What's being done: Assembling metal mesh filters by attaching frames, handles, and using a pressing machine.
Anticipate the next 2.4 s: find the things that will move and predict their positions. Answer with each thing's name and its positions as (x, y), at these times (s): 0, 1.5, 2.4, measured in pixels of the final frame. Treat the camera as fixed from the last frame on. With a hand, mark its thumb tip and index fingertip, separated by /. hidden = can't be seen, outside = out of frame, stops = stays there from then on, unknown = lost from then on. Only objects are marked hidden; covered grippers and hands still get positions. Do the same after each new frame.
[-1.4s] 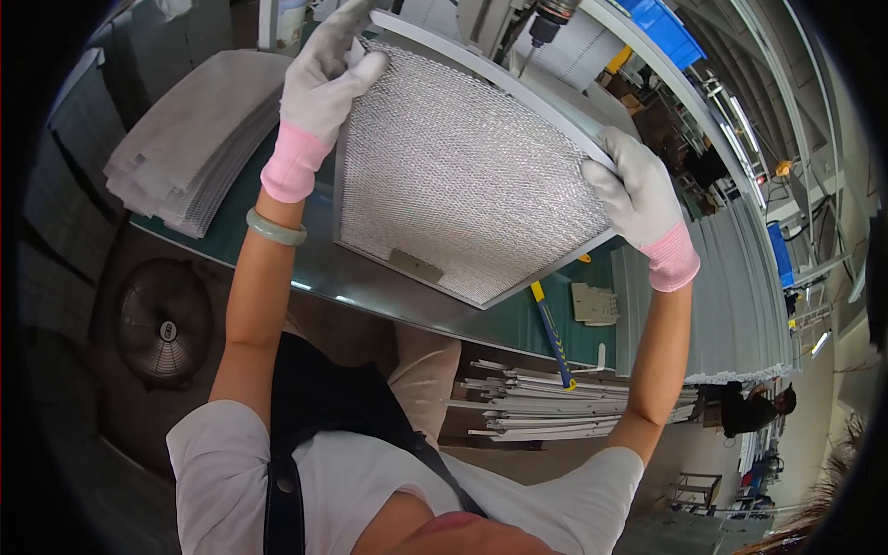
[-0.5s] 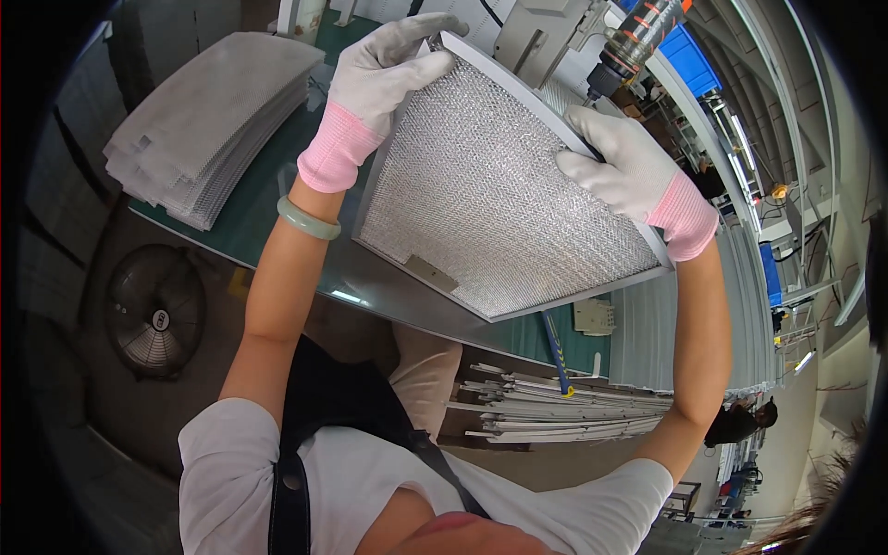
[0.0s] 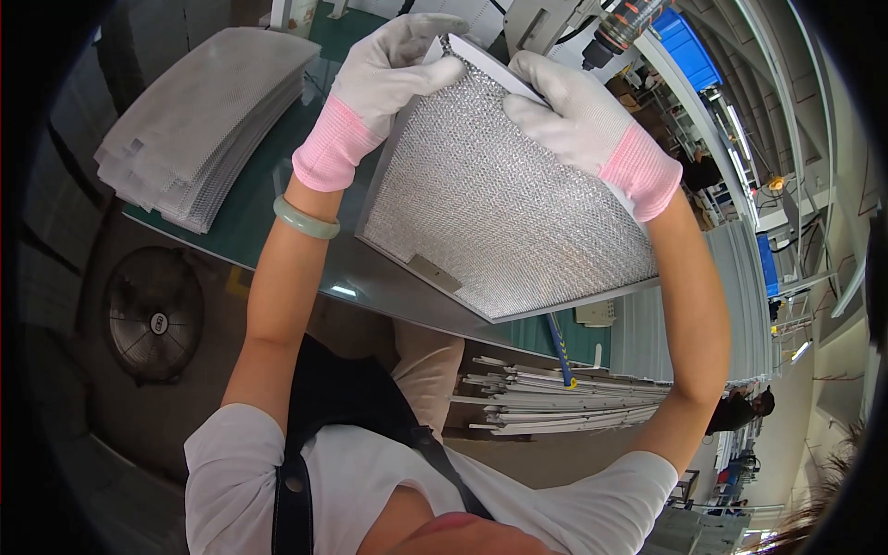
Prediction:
framed metal mesh filter: (497, 194) (489, 176) (501, 179)
yellow and blue mallet: (556, 337) (657, 278) (756, 293)
left hand: (463, 67)/(464, 35) (575, 227)/(578, 187) (596, 220)/(597, 189)
right hand: (505, 97)/(508, 91) (646, 300)/(634, 301) (713, 271)/(699, 287)

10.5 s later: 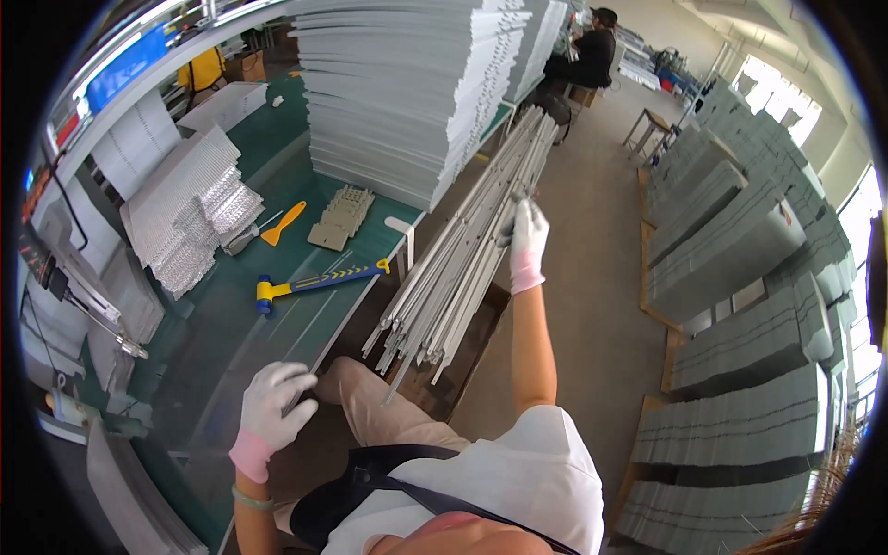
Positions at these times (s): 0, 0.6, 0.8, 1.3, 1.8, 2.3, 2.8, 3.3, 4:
left hand: (311, 408)/(309, 384) (337, 326)/(326, 278) stops
right hand: (525, 202)/(511, 197) (396, 230)/(424, 218) (389, 227)/(422, 215) (384, 227)/(421, 211) (389, 219)/(425, 203) (389, 211)/(428, 195) (393, 203)/(434, 188) (393, 194)/(437, 179) unknown

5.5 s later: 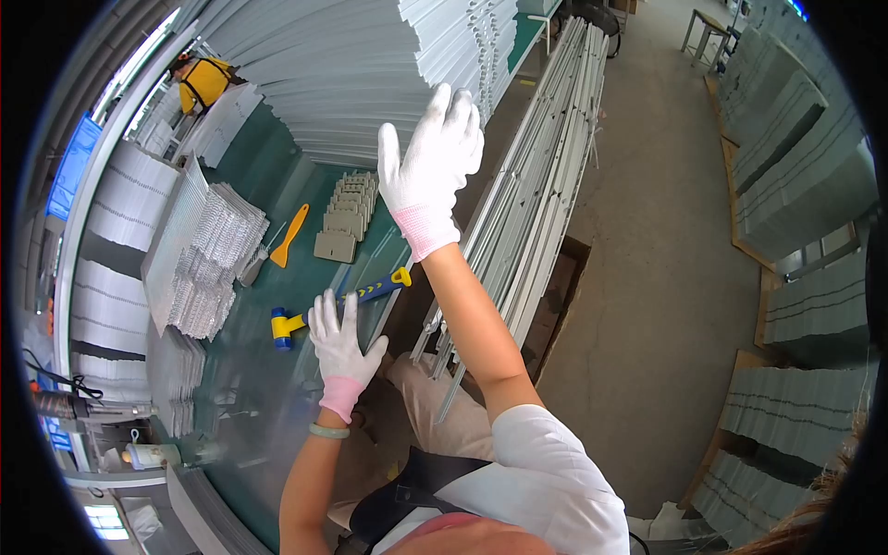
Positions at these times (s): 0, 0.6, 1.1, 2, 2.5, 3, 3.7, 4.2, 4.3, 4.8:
right hand: (389, 130)/(453, 85) (386, 116)/(447, 68) (379, 98)/(448, 48) (373, 69)/(439, 15) (365, 54)/(435, 4) (365, 37)/outside (360, 15)/outside (357, 1)/outside outside outside

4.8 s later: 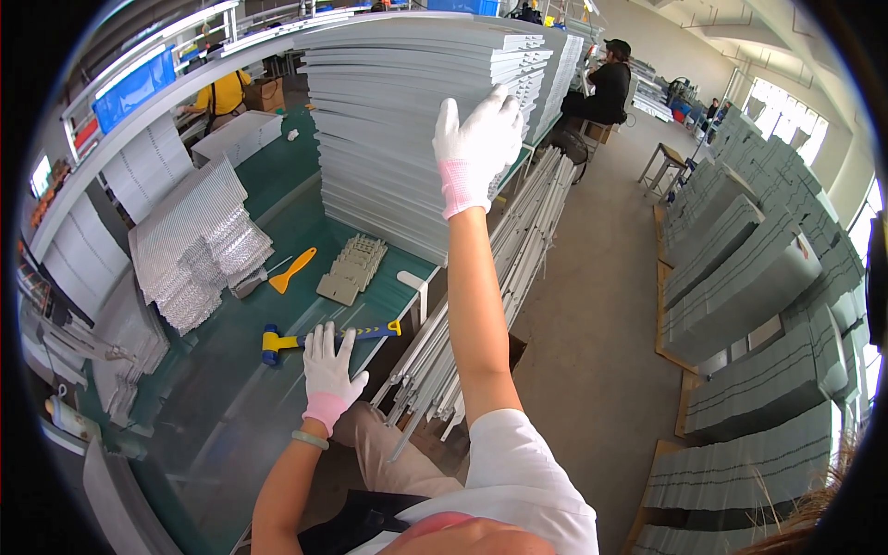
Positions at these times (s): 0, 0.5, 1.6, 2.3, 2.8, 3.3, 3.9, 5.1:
fine notched mesh sheet: (108, 502) (108, 502) (108, 502) (125, 521) (128, 524) (107, 492) (188, 446) (195, 453)
coarse notched mesh sheet: hidden hidden (112, 352) (112, 352) (112, 352) (112, 352) (112, 352) (214, 435)
right hand: (451, 105)/(510, 90) (454, 92)/(516, 76) (369, 148)/(420, 95) (256, 359)/(248, 335) (127, 505)/(123, 468) (147, 467)/(126, 429) (144, 335)/(146, 295) (250, 419)/(230, 349)

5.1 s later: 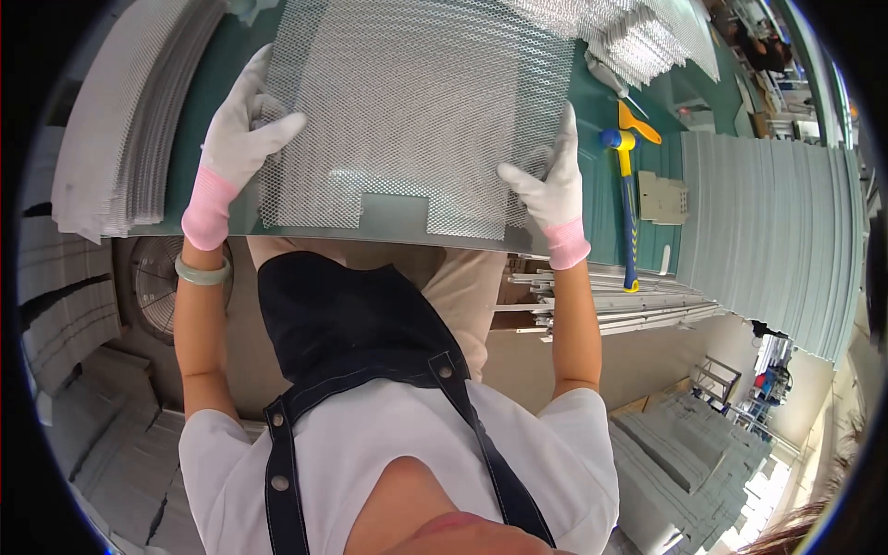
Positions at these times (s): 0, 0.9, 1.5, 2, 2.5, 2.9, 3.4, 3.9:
coarse notched mesh sheet: (413, 111) (406, 130) (411, 126) (407, 121) (413, 113) stops
shiny notched mesh sheet: outside outside outside outside outside outside outside (655, 26)
left hand: (300, 118)/(273, 55) (301, 152)/(285, 89) (312, 157)/(292, 86) (316, 162)/(298, 92) (290, 157)/(272, 71) (287, 171)/(275, 83) (303, 165)/(291, 80) (301, 111)/(300, 45)
right hand: (494, 167)/(571, 106) (476, 195)/(545, 128) (473, 198)/(547, 136) (480, 198)/(544, 136) (539, 134)/(590, 98) (672, 27)/(687, 45) (696, 39)/(715, 55) (728, 109)/(738, 98)

